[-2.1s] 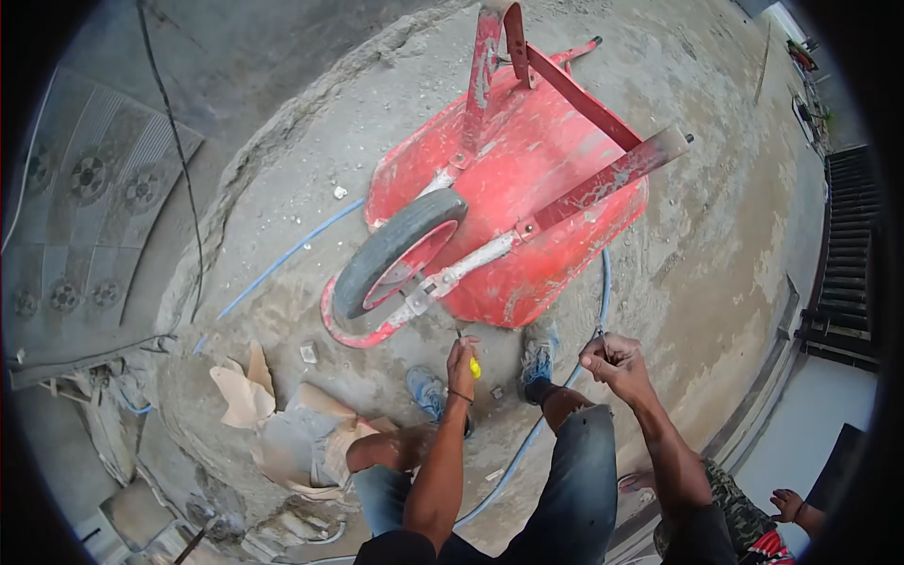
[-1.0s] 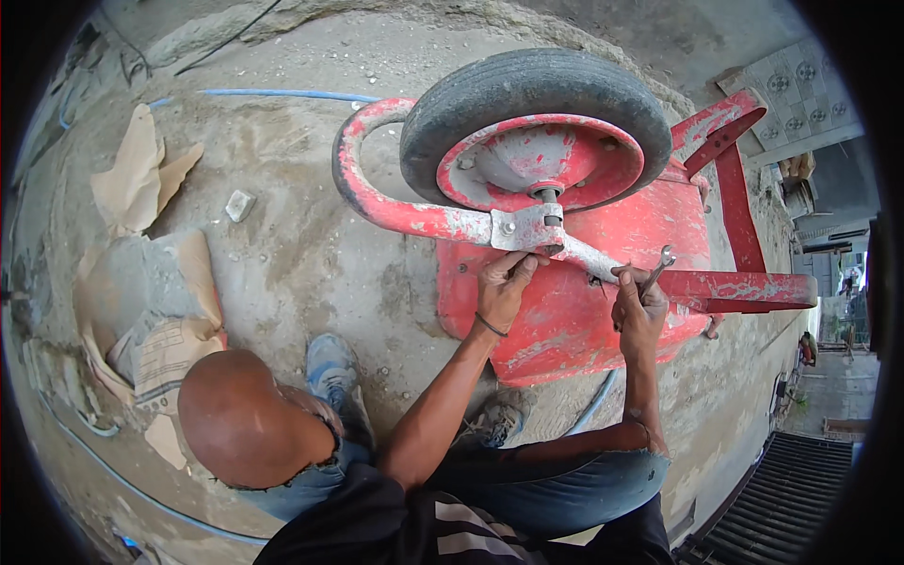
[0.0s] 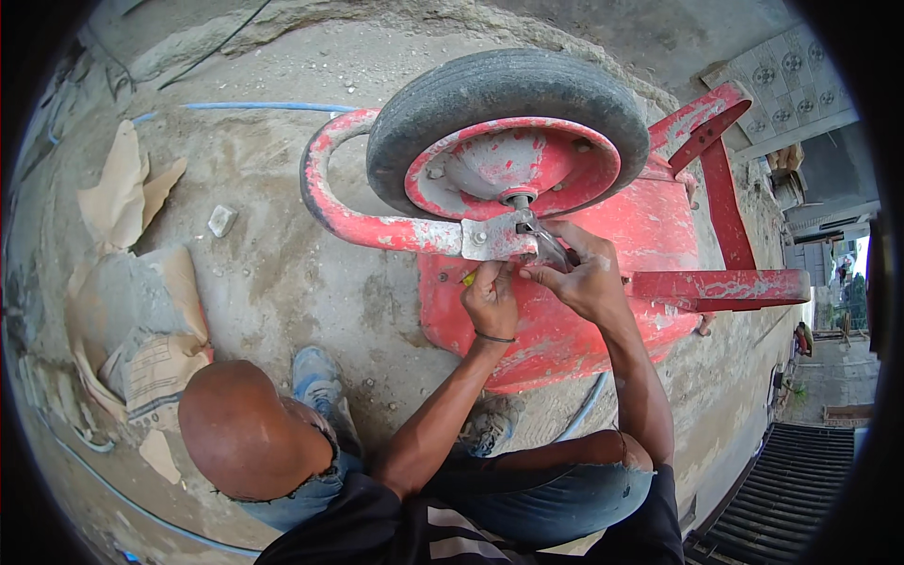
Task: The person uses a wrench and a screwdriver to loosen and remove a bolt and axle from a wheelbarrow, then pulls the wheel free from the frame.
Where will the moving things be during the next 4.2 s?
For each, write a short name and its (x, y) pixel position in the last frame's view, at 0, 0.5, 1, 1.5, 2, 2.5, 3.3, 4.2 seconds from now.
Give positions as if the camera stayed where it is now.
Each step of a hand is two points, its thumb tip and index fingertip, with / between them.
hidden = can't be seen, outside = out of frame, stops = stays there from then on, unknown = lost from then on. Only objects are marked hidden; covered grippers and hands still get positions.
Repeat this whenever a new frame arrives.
silver combination wrench: (551, 246) (554, 299) (533, 275) (527, 275) (617, 290) (550, 286) (544, 290) (552, 295)
left hand: (505, 261)/(507, 255) (509, 263)/(508, 262) (463, 299)/(453, 287) (484, 271)/(475, 253) (474, 265)/(472, 251) (469, 268)/(467, 244) stops
right hand: (529, 271)/(540, 229) (519, 292)/(525, 271) (490, 268)/(491, 262) (489, 265)/(491, 258) (612, 305)/(609, 277) (559, 303)/(555, 273) (549, 307)/(546, 268) (549, 311)/(551, 278)

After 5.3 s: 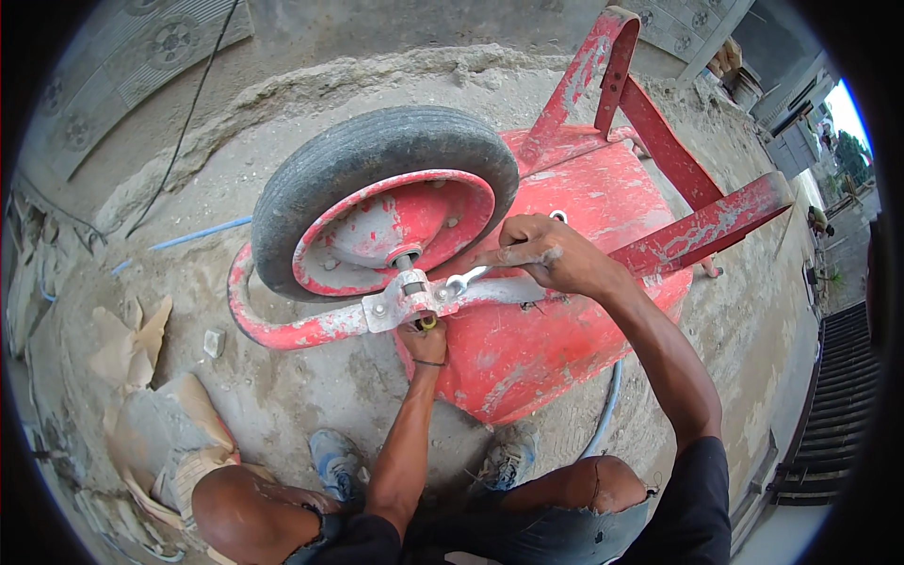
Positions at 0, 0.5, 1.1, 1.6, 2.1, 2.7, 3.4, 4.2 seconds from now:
silver combination wrench: (501, 257) (489, 336) (456, 362) (497, 273) (491, 342) (499, 319) (495, 347) (477, 355)
right hand: (519, 261)/(475, 257) (488, 345)/(480, 313) (446, 347)/(444, 329) (506, 282)/(486, 271) (489, 348)/(486, 333) (487, 324)/(487, 319) (490, 343)/(487, 338) (472, 335)/(478, 337)

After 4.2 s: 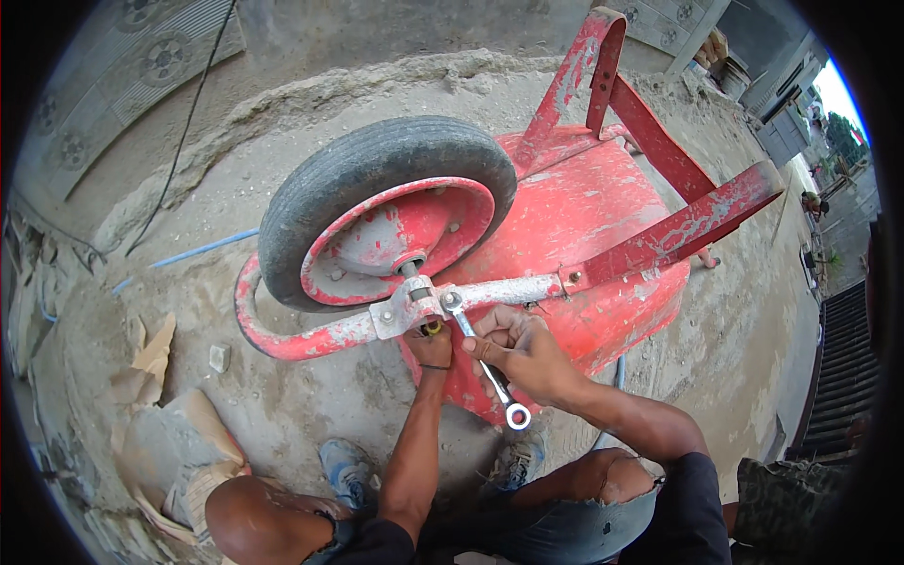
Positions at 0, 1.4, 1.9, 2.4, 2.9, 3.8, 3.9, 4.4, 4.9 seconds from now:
silver combination wrench: (480, 353) (497, 306) (507, 315) (451, 369) (486, 262) (455, 368) (445, 367) (494, 270) (497, 344)
left hand: (441, 317)/(435, 303) (436, 317)/(428, 301) (437, 317)/(434, 312) (443, 328)/(441, 322) (437, 320)/(435, 321) (443, 328)/(441, 325) (442, 332)/(441, 329) (442, 321)/(437, 319) (440, 321)/(438, 321)
right hand: (474, 334)/(480, 336) (489, 308)/(486, 305) (508, 319)/(502, 313) (447, 347)/(451, 348) (498, 266)/(483, 262) (450, 348)/(452, 348) (441, 341)/(446, 345) (495, 278)/(489, 270) (494, 342)/(494, 343)

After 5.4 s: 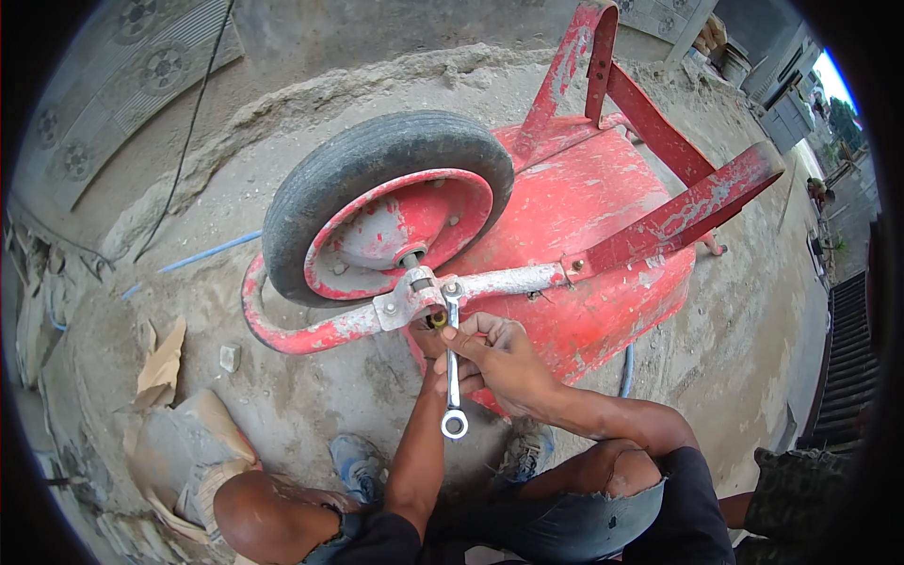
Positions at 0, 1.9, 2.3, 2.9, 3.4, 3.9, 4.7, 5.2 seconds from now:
silver combination wrench: (452, 356) (463, 357) (496, 256) (543, 324) (498, 334) (501, 327) (503, 303) (503, 301)
left hand: (457, 304)/(449, 292) (456, 324)/(451, 312) (445, 313)/(441, 314) stops
right hand: (454, 327)/(458, 339) (459, 332)/(453, 343) (501, 264)/(501, 256) (566, 329)/(544, 324) (507, 346)/(495, 323) (512, 334)/(497, 311) (532, 321)/(497, 298) (529, 315)/(494, 284)

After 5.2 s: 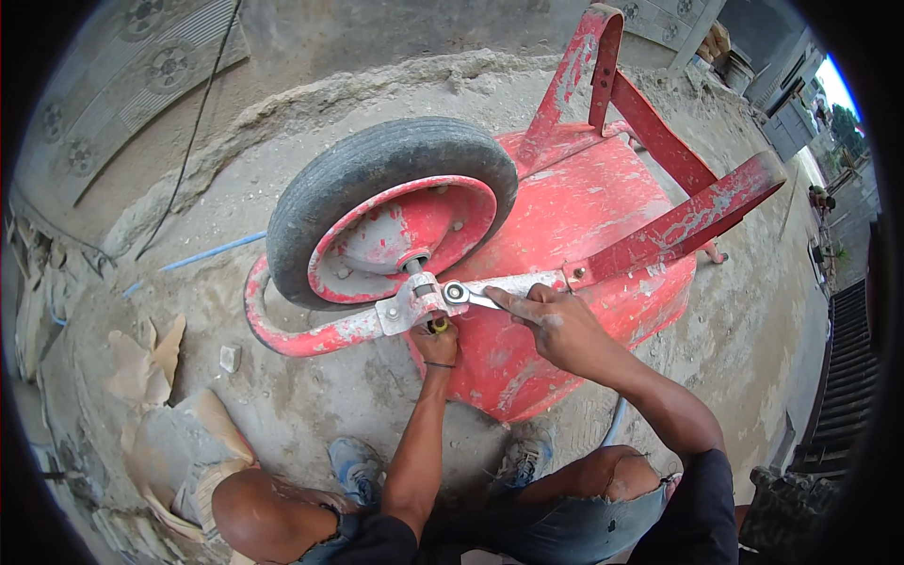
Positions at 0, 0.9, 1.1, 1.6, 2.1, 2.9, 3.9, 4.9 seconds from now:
silver combination wrench: (506, 307) (499, 326) (486, 344) (467, 352) (503, 300) (506, 267) (486, 347) (486, 258)
right hand: (531, 321)/(496, 290) (526, 363)/(502, 325) (501, 380)/(486, 338) (477, 381)/(471, 338) (536, 313)/(524, 290) (526, 272)/(519, 260) (492, 385)/(486, 340) (517, 254)/(496, 243)

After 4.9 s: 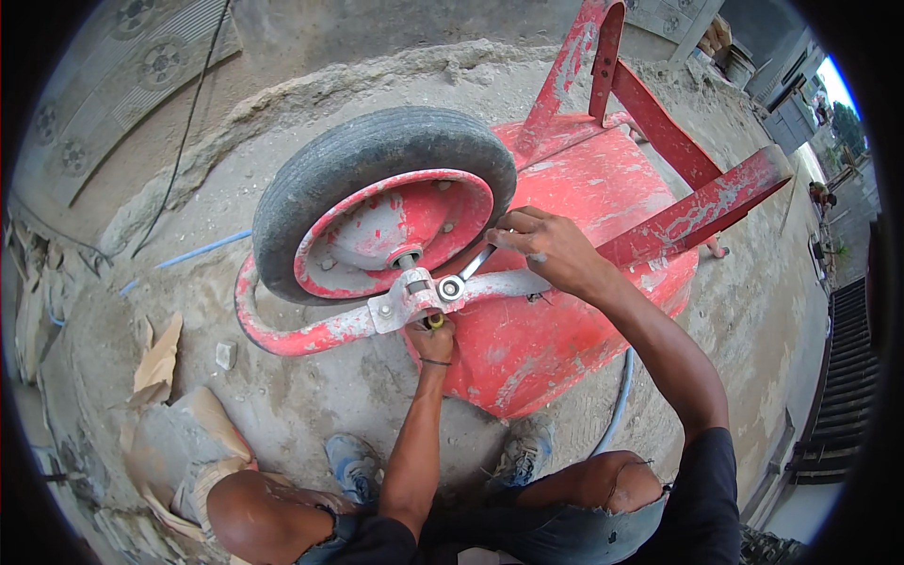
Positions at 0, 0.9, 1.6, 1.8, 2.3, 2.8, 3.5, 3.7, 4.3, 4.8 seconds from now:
silver combination wrench: (484, 253) (493, 250) (505, 270) (488, 264) (490, 302) (468, 281) (474, 274) (463, 283) (474, 280) (473, 278)
left hand: (440, 318)/(441, 319) (446, 315)/(445, 316) (446, 318)/(443, 319) (444, 316)/(446, 319) (449, 313)/(447, 309) (448, 313)/(445, 310) (457, 318)/(451, 318) (453, 320)/(445, 311) (462, 316)/(445, 297) (464, 320)/(450, 299)
right hand: (516, 249)/(495, 237) (528, 243)/(503, 231) (546, 278)/(523, 251) (507, 262)/(482, 254) (478, 298)/(469, 280) (467, 295)/(454, 278) (475, 300)/(465, 283) (462, 299)/(461, 279) (463, 297)/(467, 276) (480, 295)/(459, 285)

